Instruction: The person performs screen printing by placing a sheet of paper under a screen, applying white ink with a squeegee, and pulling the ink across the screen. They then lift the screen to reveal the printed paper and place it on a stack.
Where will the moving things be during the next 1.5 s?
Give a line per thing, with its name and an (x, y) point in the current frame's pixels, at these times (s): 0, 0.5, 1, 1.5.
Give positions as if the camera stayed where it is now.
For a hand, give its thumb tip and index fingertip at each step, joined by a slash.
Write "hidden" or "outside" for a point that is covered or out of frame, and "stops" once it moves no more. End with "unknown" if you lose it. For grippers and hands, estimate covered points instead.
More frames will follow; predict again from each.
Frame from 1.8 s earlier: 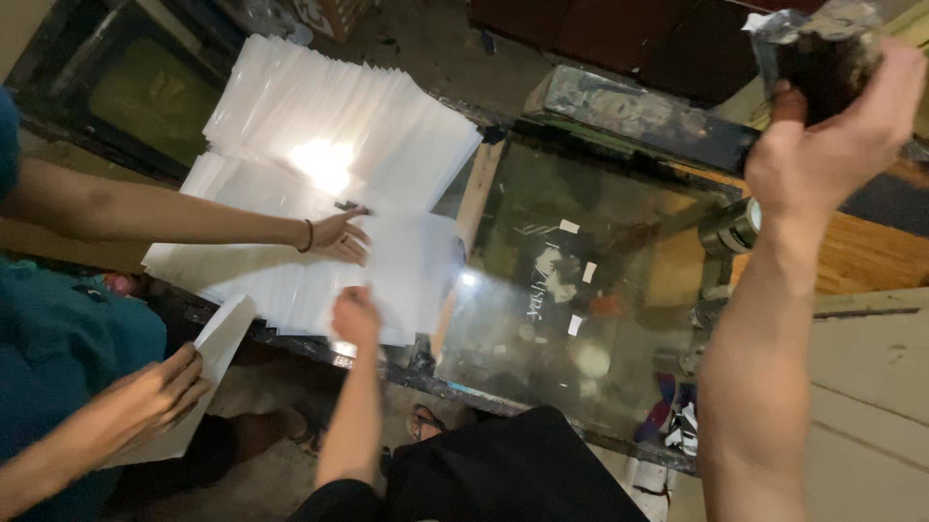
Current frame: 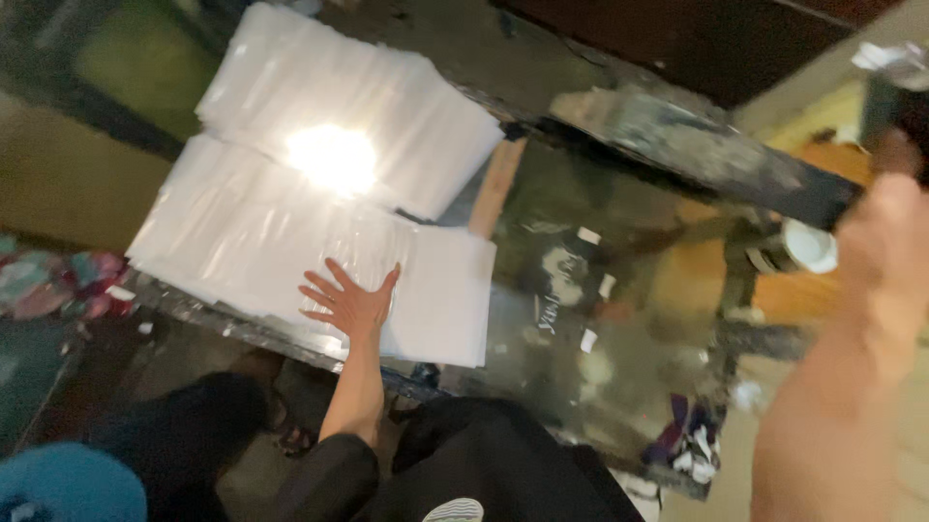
black screen printing frame: (740, 162) (828, 222) (795, 225) (727, 263)
ink-stained squeegee: (900, 104) outside (906, 180) (769, 295)
translucent white sheet: (440, 294) (516, 298) (559, 287) (561, 330)
left hand: (397, 272)/(323, 261) (539, 345)/(531, 297) (592, 331)/(587, 292) (523, 332)/(511, 301)
right hand: (881, 182)/(881, 159) (912, 167)/outside (871, 172)/(928, 175) (760, 294)/(809, 294)

